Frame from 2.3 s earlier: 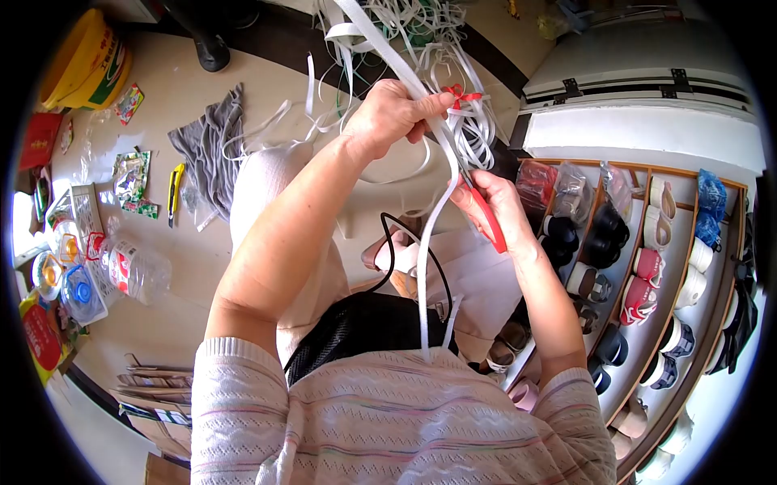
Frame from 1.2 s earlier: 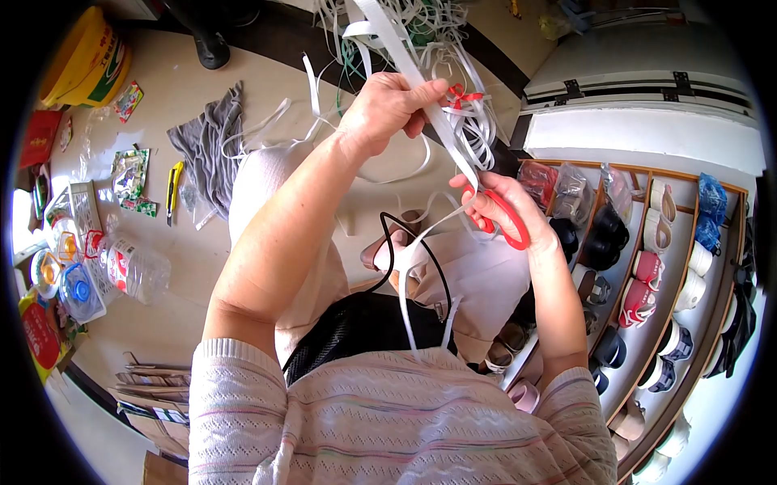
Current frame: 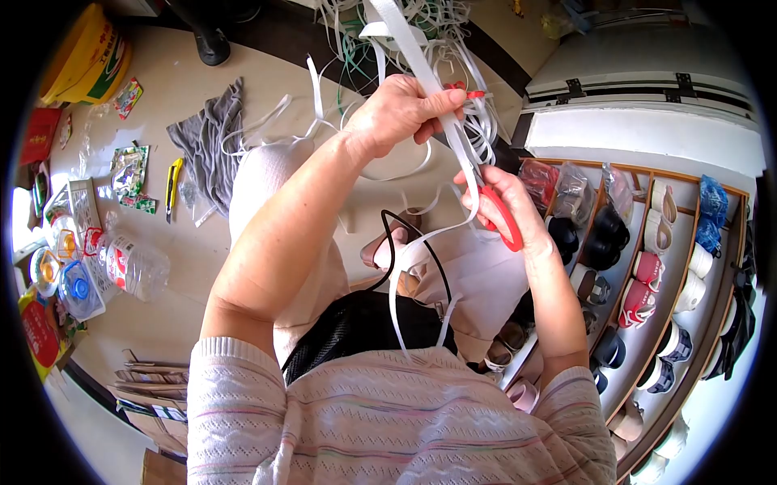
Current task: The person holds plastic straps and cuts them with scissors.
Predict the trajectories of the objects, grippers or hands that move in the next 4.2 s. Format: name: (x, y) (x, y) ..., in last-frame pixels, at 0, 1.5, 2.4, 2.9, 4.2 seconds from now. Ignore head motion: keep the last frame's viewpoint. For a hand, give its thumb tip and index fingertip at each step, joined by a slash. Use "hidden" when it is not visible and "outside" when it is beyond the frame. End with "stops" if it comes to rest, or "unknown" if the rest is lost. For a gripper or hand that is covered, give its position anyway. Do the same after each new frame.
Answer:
left hand: (463, 94)/(454, 116) (440, 70)/(441, 81) (450, 86)/(445, 93) (455, 92)/(450, 100) (440, 81)/(442, 79)

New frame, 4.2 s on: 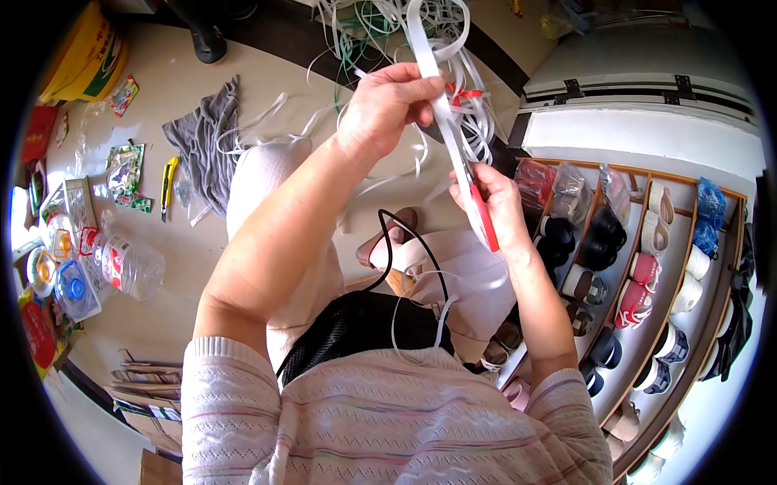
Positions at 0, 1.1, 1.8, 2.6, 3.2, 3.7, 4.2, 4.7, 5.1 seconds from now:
left hand: (439, 81)/(441, 78) (446, 86)/(443, 84) (433, 65)/(428, 70) (449, 92)/(441, 95) (442, 82)/(440, 96) (446, 88)/(444, 99) (436, 72)/(431, 67) (442, 84)/(442, 92) (412, 37)/(421, 67)

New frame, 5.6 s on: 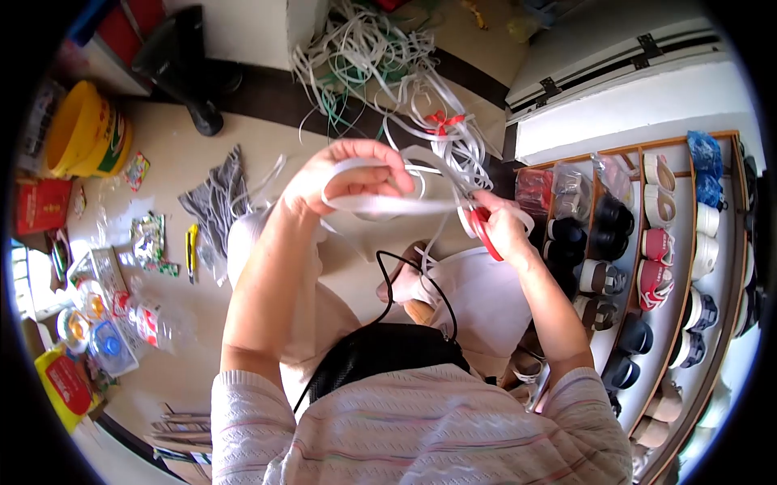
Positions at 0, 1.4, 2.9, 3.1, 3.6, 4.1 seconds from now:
red-handled scissors: (475, 218) (494, 194) (457, 244) (454, 252) (453, 239) (463, 244)
long white plastic strap: (395, 204) (400, 129) (410, 164) (408, 170) (408, 164) (400, 169)
left hand: (385, 170)/(398, 164) (328, 143)/(327, 145) (403, 147)/(410, 149) (404, 150)/(407, 154) (395, 143)/(403, 148) (403, 172)/(405, 160)
right hand: (463, 213)/(467, 202) (487, 179)/(491, 178) (441, 239)/(438, 238) (437, 248)/(435, 243) (431, 235)/(433, 227) (443, 240)/(442, 231)

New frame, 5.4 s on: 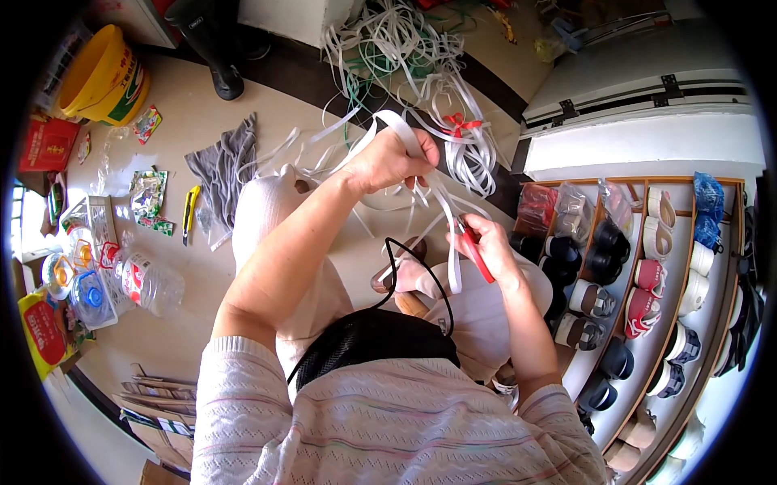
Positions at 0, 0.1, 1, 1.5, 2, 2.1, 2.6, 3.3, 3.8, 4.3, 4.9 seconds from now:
red-handled scissors: (469, 240) (469, 240) (469, 236) (468, 231) (469, 233) (469, 233) (467, 233) (461, 223) (464, 229) (457, 219) (460, 222)
long white plastic strap: (425, 167) (424, 167) (426, 163) (428, 163) (427, 155) (428, 155) (427, 150) (419, 144) (417, 143) (425, 142) (421, 133)
left hand: (432, 168)/(431, 165) (431, 168)/(431, 165) (432, 170)/(430, 170) (436, 168)/(437, 161) (435, 156)/(432, 157) (435, 153)/(433, 155) (431, 137)/(434, 139) (413, 111)/(428, 131) (414, 114)/(423, 113) (430, 125)/(439, 131) (417, 113)/(418, 114)
right hand: (450, 237)/(451, 229) (449, 239)/(453, 231) (450, 233)/(454, 223) (448, 224)/(452, 212) (447, 226)/(451, 217) (444, 224)/(449, 215) (445, 228)/(449, 222) (437, 219)/(441, 212) (442, 228)/(447, 220) (433, 215)/(438, 208) (436, 220)/(440, 213)

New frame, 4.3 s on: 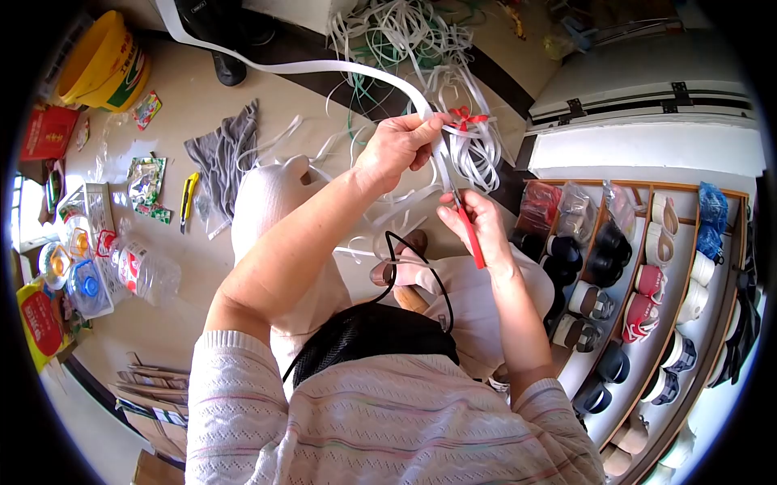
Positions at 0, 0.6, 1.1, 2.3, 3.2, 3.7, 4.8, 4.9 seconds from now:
left hand: (441, 118)/(450, 125) (428, 105)/(428, 106) (433, 114)/(431, 116) (444, 129)/(435, 119) (445, 142)/(439, 130) (445, 140)/(446, 137) (450, 136)/(441, 146) (446, 129)/(439, 140)

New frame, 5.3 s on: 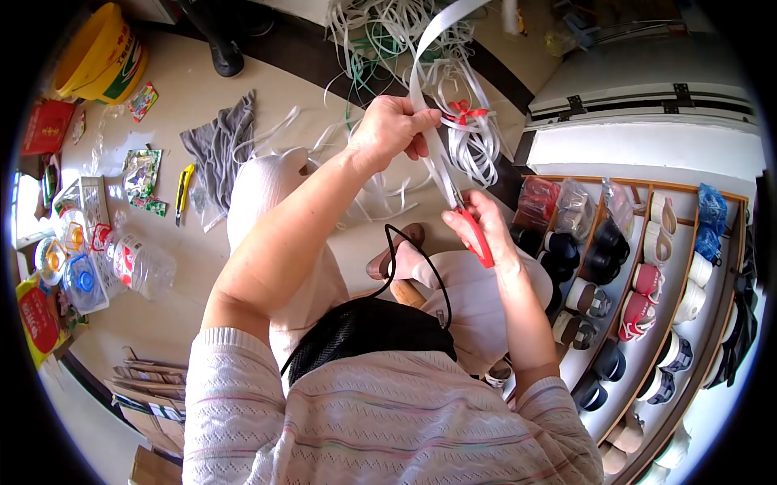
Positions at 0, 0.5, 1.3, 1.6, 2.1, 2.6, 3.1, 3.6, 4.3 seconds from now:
left hand: (442, 113)/(436, 126) (441, 114)/(435, 128) (445, 124)/(442, 137) (436, 107)/(434, 121) (441, 118)/(441, 132) (434, 108)/(433, 122) (435, 111)/(435, 123) (429, 101)/(429, 113) (437, 113)/(433, 124)
right hand: (446, 214)/(451, 209) (450, 221)/(456, 208) (446, 209)/(451, 208) (443, 211)/(451, 210) (439, 208)/(452, 208) (439, 205)/(452, 205) (436, 201)/(448, 197) stops

